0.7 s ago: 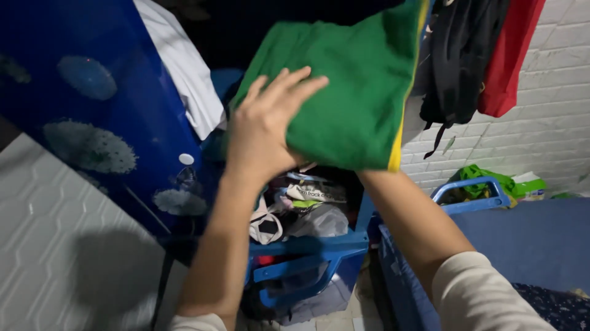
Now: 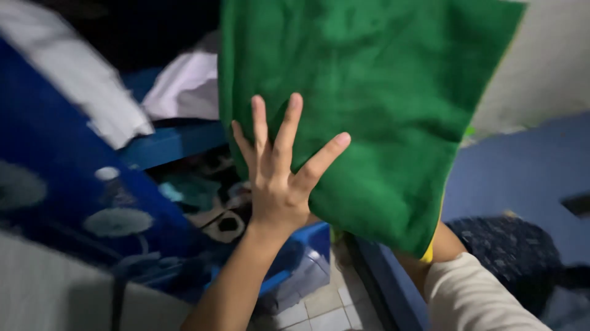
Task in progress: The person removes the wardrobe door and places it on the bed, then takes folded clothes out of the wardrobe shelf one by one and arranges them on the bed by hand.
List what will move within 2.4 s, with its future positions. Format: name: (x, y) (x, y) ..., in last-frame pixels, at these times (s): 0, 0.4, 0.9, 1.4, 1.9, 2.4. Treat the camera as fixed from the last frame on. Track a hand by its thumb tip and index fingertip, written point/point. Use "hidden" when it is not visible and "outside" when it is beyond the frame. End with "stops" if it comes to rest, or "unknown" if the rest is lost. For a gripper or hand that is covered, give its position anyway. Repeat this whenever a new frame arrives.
folded green garment with yellow trim: (355, 115) (535, 191) outside outside hidden hidden
left hand: (356, 182)/(347, 136) (559, 256)/(580, 203) outside outside unknown
right hand: (372, 128)/(343, 116) (539, 197)/(503, 176) outside outside unknown

